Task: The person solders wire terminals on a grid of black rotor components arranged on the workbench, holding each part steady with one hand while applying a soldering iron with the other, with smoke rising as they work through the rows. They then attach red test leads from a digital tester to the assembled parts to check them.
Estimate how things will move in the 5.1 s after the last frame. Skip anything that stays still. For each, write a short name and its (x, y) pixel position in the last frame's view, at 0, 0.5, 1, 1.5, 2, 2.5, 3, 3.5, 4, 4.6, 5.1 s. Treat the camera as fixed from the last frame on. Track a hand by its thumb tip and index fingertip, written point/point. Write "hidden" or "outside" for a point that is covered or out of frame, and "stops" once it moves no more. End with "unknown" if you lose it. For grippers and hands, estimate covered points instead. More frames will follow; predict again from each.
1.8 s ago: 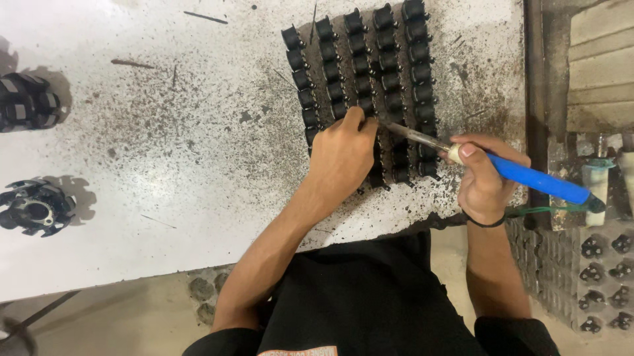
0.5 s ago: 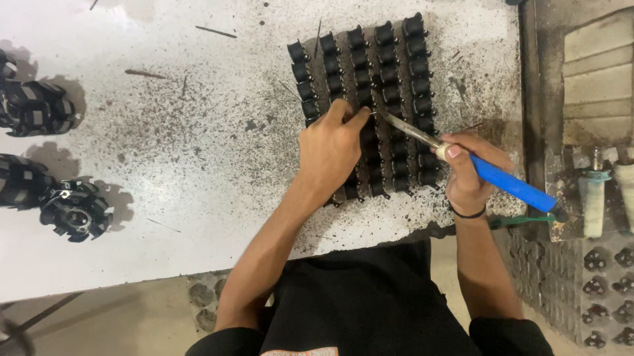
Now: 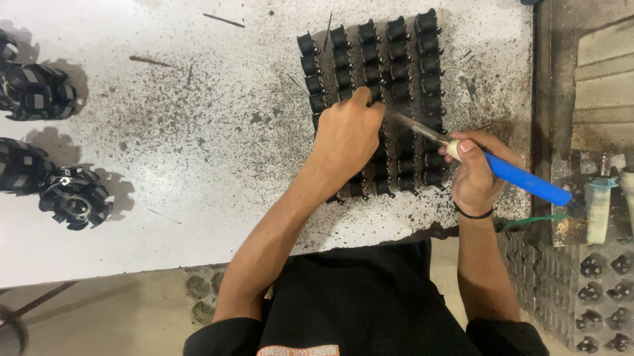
soldering iron with long blue handle: (477, 157) (481, 160) (499, 150) (474, 144) (479, 139) (480, 137) (479, 138) (504, 125) (475, 120) (479, 114) (482, 113)
thin solder wire: hidden hidden hidden (378, 90) hidden hidden hidden hidden (381, 68) hidden hidden
left hand: (366, 123)/(374, 116) (367, 118)/(375, 113) (373, 113)/(376, 110) (358, 98)/(375, 83) (366, 96)/(371, 96) (366, 99)/(373, 96) (370, 99)/(377, 95) (378, 81)/(388, 75) (364, 81)/(376, 71) (369, 74)/(374, 72) (367, 77)/(372, 77)
right hand: (467, 144)/(457, 136) (470, 145)/(461, 136) (484, 137)/(478, 129) (462, 129)/(455, 118) (468, 122)/(457, 115) (470, 118)/(459, 113) (472, 122)/(462, 114) (492, 109)/(483, 103) (461, 106)/(457, 94) (465, 97)/(457, 89) (471, 94)/(459, 91)

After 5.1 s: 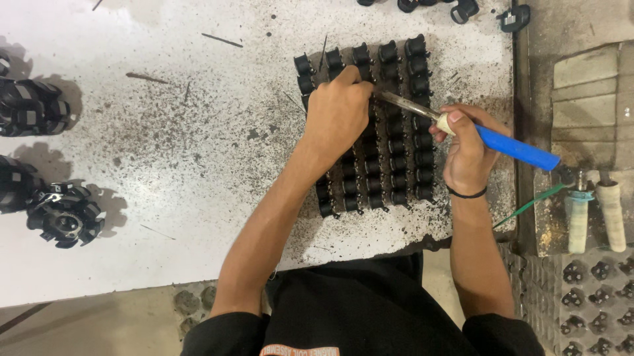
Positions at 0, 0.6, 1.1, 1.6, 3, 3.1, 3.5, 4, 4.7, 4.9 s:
soldering iron with long blue handle: (469, 131) (471, 131) (482, 110) (464, 110) (469, 100) (473, 95) (468, 89) (458, 87) (464, 85) (471, 83)
thin solder wire: hidden (373, 88) (419, 20) (370, 68) (369, 63) (369, 62) (292, 186) (365, 47) stops
left hand: (360, 96)/(364, 95) (362, 93)/(366, 92) (381, 54)/(391, 45) (353, 81)/(363, 71) (361, 69)/(360, 68) (365, 67)/(362, 66) outside (351, 56)/(359, 51) (357, 52)/(360, 52) (356, 52)/(360, 53)
right hand: (458, 114)/(447, 110) (458, 114)/(449, 109) (468, 94)/(458, 88) (448, 93)/(440, 84) (451, 84)/(441, 80) (460, 79)/(448, 76) (455, 71)/(446, 66) (443, 70)/(435, 62) (452, 67)/(439, 66) (454, 65)/(443, 64)

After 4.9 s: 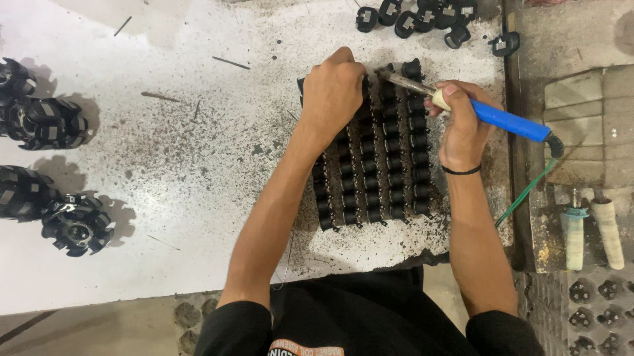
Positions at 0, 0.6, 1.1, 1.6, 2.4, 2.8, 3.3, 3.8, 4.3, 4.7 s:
soldering iron with long blue handle: (466, 106) (460, 106) (471, 106) (554, 243) (619, 223) stops
soldering iron with half-taped cream and blue handle: hidden hidden hidden outside outside (633, 219) outside (447, 238) (469, 249) (475, 269)
thin solder wire: (368, 72) (367, 74) (367, 65) (373, 157) (416, 259) (403, 253) (419, 256) (448, 268) (461, 268) (402, 209)
left hand: (357, 75)/(361, 76) (358, 73)/(361, 73) (360, 65)/(361, 63) (359, 157)/(370, 152) (405, 266)/(406, 264) (399, 256)/(403, 257) (417, 254)/(422, 255) (445, 268)/(451, 263) (451, 266)/(460, 262) (380, 216)/(396, 205)
right hand: (449, 89)/(439, 87) (447, 91)/(437, 87) (455, 88)/(447, 83) (552, 218)/(555, 204) (624, 231)/(621, 221) (620, 215)/outside (614, 292)/outside (446, 262)/(469, 256) (485, 279)/(472, 223) (472, 268)/(469, 251)

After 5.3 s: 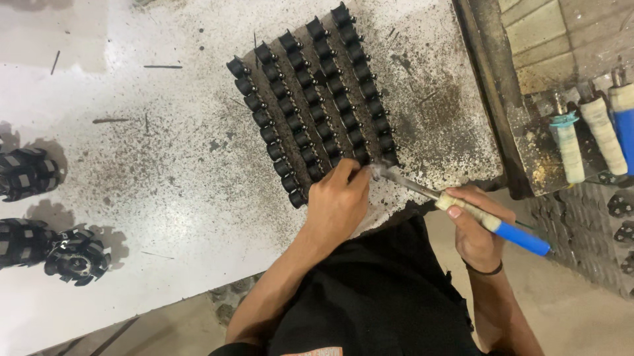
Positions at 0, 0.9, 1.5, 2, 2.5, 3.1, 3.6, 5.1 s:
soldering iron with half-taped cream and blue handle: (464, 210) (467, 212) (469, 209) (477, 193) (463, 191) (468, 182) (469, 184) (468, 169)
left hand: (362, 180)/(368, 170) (358, 183)/(366, 171) (358, 184)/(368, 172) (352, 175)/(359, 159) (357, 168)/(366, 153) (358, 165)/(367, 153) (359, 165)/(367, 154) (346, 145)/(357, 121)
right hand: (453, 210)/(451, 190) (464, 213)/(458, 195) (464, 210)/(459, 192) (480, 191)/(471, 178) (459, 189)/(452, 176) (466, 178)/(457, 164) (470, 180)/(461, 168) (462, 167)/(455, 154)

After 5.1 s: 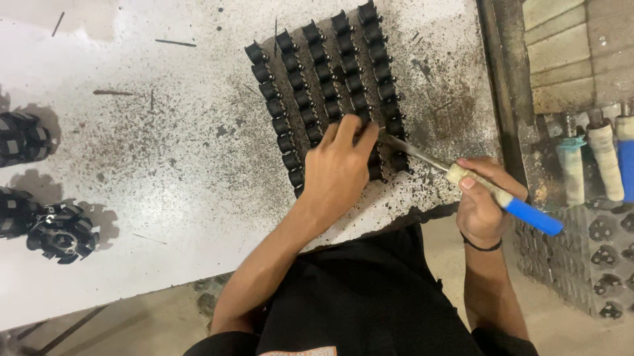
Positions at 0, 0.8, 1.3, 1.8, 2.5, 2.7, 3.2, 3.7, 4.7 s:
soldering iron with half-taped cream and blue handle: (474, 182) (473, 172) (475, 170) (477, 167) (474, 159) (472, 157) (474, 143) (473, 145) (465, 134)
left hand: (357, 145)/(373, 122) (363, 153)/(373, 140) (363, 148)/(371, 137) (362, 147)/(370, 135) (353, 122)/(367, 102) (353, 132)/(366, 115) (357, 129)/(365, 120) (360, 127)/(367, 120) (341, 75)/(355, 63)
right hand: (468, 179)/(462, 165) (471, 166)/(464, 152) (474, 168)/(467, 152) (474, 165)/(465, 151) (472, 156)/(464, 142) (465, 153)/(460, 138) (470, 136)/(460, 124) (471, 137)/(463, 124) (462, 131)/(457, 114)

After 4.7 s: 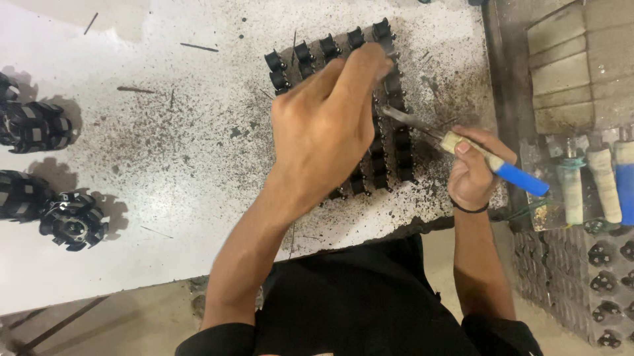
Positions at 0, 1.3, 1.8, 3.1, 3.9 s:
soldering iron with half-taped cream and blue handle: (470, 150) (467, 144) (465, 145) (467, 127) (465, 127)
thin solder wire: hidden hidden (376, 109) (370, 49) (375, 90)
left hand: (356, 87)/(370, 76) (363, 118)/(368, 114) (367, 115)/(371, 112) (354, 58)/(369, 44) (361, 99)/(369, 95)
right hand: (467, 148)/(462, 131) (464, 136)/(455, 125) (467, 138)/(459, 126) (463, 120)/(457, 108) (461, 118)/(453, 107)

